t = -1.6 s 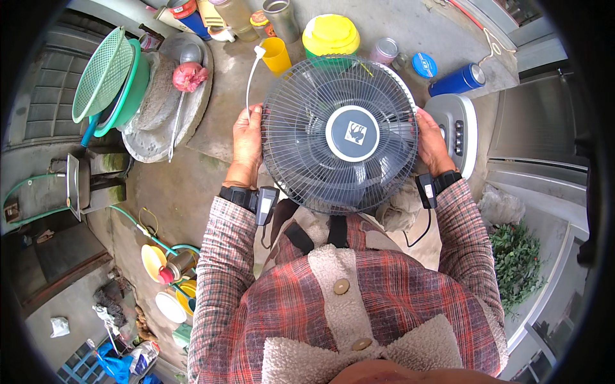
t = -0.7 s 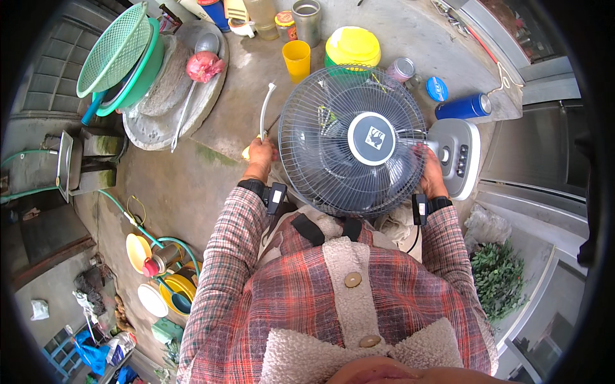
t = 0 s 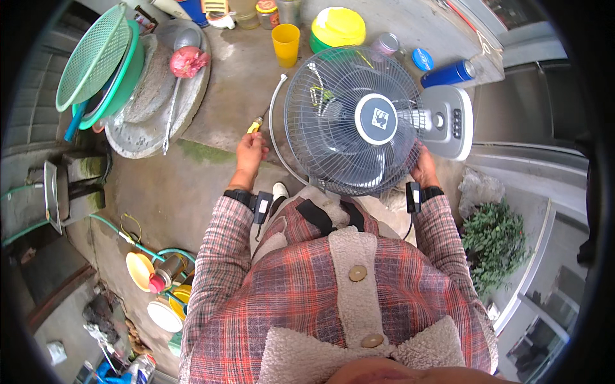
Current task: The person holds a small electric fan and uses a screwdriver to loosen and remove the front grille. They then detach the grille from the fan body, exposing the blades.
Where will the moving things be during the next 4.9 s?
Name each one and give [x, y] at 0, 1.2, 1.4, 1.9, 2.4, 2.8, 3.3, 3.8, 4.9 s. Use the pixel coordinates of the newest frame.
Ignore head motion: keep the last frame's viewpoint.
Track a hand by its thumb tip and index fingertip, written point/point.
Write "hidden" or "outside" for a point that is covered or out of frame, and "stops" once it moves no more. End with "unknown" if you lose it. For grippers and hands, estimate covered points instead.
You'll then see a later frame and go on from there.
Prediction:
grey electric desk fan: [363, 121] [371, 116] [370, 115] [367, 117] [373, 118] [374, 118] [370, 119] [362, 119] [350, 117]
yellow-handled screwdriver: [257, 123] [257, 123] [257, 123] [257, 123] [251, 136] [250, 137] [259, 129] [258, 117] [259, 86]
white plastic grille rim band: [273, 139] [273, 139] [273, 139] [273, 139] [273, 139] [273, 139] [273, 139] [272, 114] [395, 78]
left hand: [259, 136]/[262, 135] [293, 117]/[292, 105] [291, 95]/[289, 82] [289, 98]/[288, 86] [280, 114]/[271, 111] [273, 111]/[267, 110] [261, 119]/[253, 119] [266, 117]/[262, 116] [258, 89]/[273, 97]
right hand: [417, 140]/[410, 137] [431, 133]/[422, 129] [432, 132]/[422, 128] [430, 127]/[414, 125] [432, 127]/[417, 125] [431, 126]/[418, 126] [430, 127]/[416, 125] [426, 129]/[417, 128] [401, 126]/[396, 119]

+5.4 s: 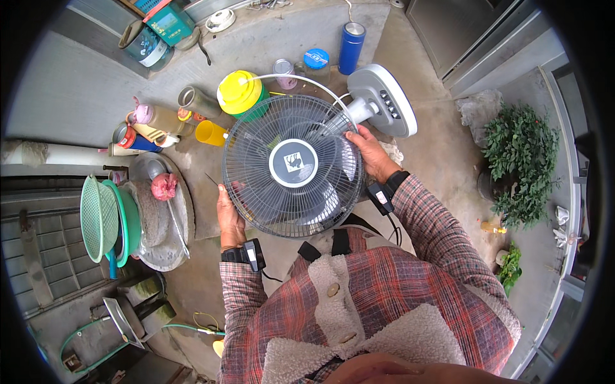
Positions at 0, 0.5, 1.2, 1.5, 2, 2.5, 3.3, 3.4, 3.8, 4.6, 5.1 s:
grey electric desk fan: [299, 162] [293, 160] [394, 166] [467, 175] [482, 137] [478, 76] [416, 2] outside outside outside outside
yellow-handled screwdriver: [219, 186] [215, 192] [301, 157] [426, 157] [448, 102] [441, 42] outside outside outside outside outside
white plastic grille rim band: [320, 86] [315, 79] [462, 105] [516, 141] [518, 105] [505, 48] outside outside outside outside outside
left hand: [219, 185]/[235, 184] [207, 183]/[225, 179] [282, 127]/[297, 135] [414, 123]/[415, 136] [438, 93]/[441, 107] [433, 39]/[438, 50] outside outside outside outside outside
right hand: [348, 133]/[345, 127] [343, 131]/[341, 124] [452, 173]/[448, 163] [500, 193]/[495, 187] [510, 156]/[505, 151] [507, 93]/[502, 92] [442, 6]/[438, 7] outside outside outside outside

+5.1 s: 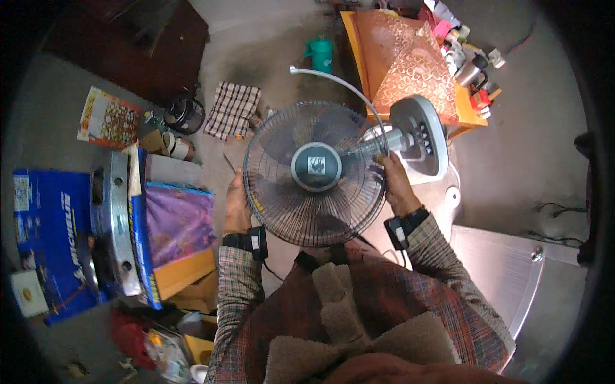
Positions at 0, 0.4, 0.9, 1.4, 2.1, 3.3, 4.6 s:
grey electric desk fan: [320, 169] [286, 95] [292, 56] [332, 52] [390, 87] [365, 104] [350, 107]
yellow-handled screwdriver: [238, 176] [219, 97] [240, 43] [295, 24] [379, 51] [366, 71] [336, 69]
white plastic grille rim band: [357, 93] [322, 36] [340, 20] [390, 46] [434, 116] [404, 133] [350, 68]
left hand: [237, 170]/[254, 172] [223, 92]/[236, 96] [246, 38]/[255, 48] [300, 24]/[305, 35] [387, 52]/[382, 60] [377, 71]/[372, 78] [347, 68]/[345, 78]
right hand: [380, 157]/[376, 152] [341, 86]/[341, 86] [341, 62]/[342, 62] [371, 74]/[374, 78] [400, 119]/[400, 126] [370, 134]/[371, 138] [365, 140]/[368, 144]

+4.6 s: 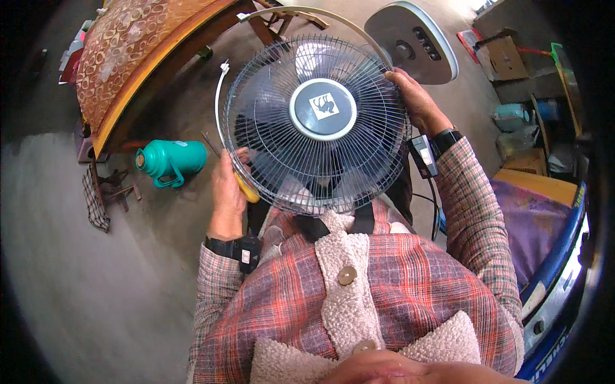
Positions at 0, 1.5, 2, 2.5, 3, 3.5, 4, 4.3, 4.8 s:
grey electric desk fan: [321, 117] [336, 127] [337, 131] [335, 134] stops
yellow-handled screwdriver: [234, 173] [227, 165] [232, 166] [229, 171] [232, 174] [233, 181] [236, 184] [238, 190] [241, 194]
white plastic grille rim band: [223, 144] [228, 142] [231, 145] [227, 147] [228, 154] [226, 160] [231, 165] [236, 175] [248, 195]
left hand: [223, 150]/[244, 148] [234, 149]/[233, 140] [237, 148]/[237, 138] [233, 154]/[235, 144] [238, 158]/[235, 146] [236, 162]/[235, 162] [240, 165]/[241, 167] [240, 168]/[245, 168] [243, 172]/[247, 168]
right hand: [390, 74]/[381, 72] [404, 76]/[389, 82] [400, 88]/[391, 86] [398, 85]/[390, 87] [397, 87]/[389, 86] [396, 80]/[391, 80] [401, 91]/[403, 89] [405, 94]/[404, 93] [405, 82]/[408, 89]

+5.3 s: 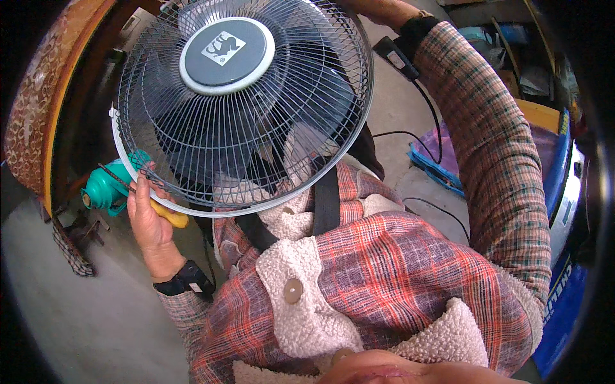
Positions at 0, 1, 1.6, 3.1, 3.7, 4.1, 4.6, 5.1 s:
grey electric desk fan: [240, 86] [248, 88] [246, 86] [248, 88] [258, 84] [249, 84] [249, 85] [243, 88]
yellow-handled screwdriver: [150, 202] [130, 167] [127, 161] [126, 162] [132, 166] [136, 167] [132, 169] [131, 167]
white plastic grille rim band: [154, 198] [138, 169] [133, 160] [137, 164] [130, 145] [132, 145] [130, 147] [127, 141]
left hand: [138, 176]/[146, 166] [125, 147]/[137, 135] [127, 141]/[137, 133] [124, 144]/[136, 135] [129, 142]/[140, 135] [133, 143]/[141, 131] [130, 144]/[143, 134] [127, 143]/[137, 131]
right hand: outside/[325, 3] [321, 3]/outside outside outside outside outside outside [166, 4]/[184, 10]

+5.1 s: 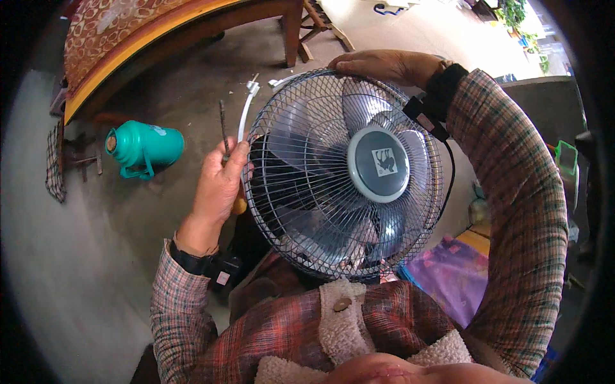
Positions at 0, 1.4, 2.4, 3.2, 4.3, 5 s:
yellow-handled screwdriver: [230, 161] [238, 131] [236, 134] [239, 124] [241, 106] [240, 98]
white plastic grille rim band: [241, 139] [257, 112] [256, 117] [263, 107] [265, 101] [265, 97]
left hand: [246, 143]/[251, 137] [254, 117]/[258, 109] [251, 124]/[256, 116] [254, 112]/[262, 112] [261, 97]/[261, 105] [264, 92]/[261, 98]
right hand: [336, 63]/[331, 71] [326, 74]/[318, 69] [326, 73]/[318, 69] [325, 73]/[318, 68] [326, 72]/[321, 69] [305, 78]/[302, 72]

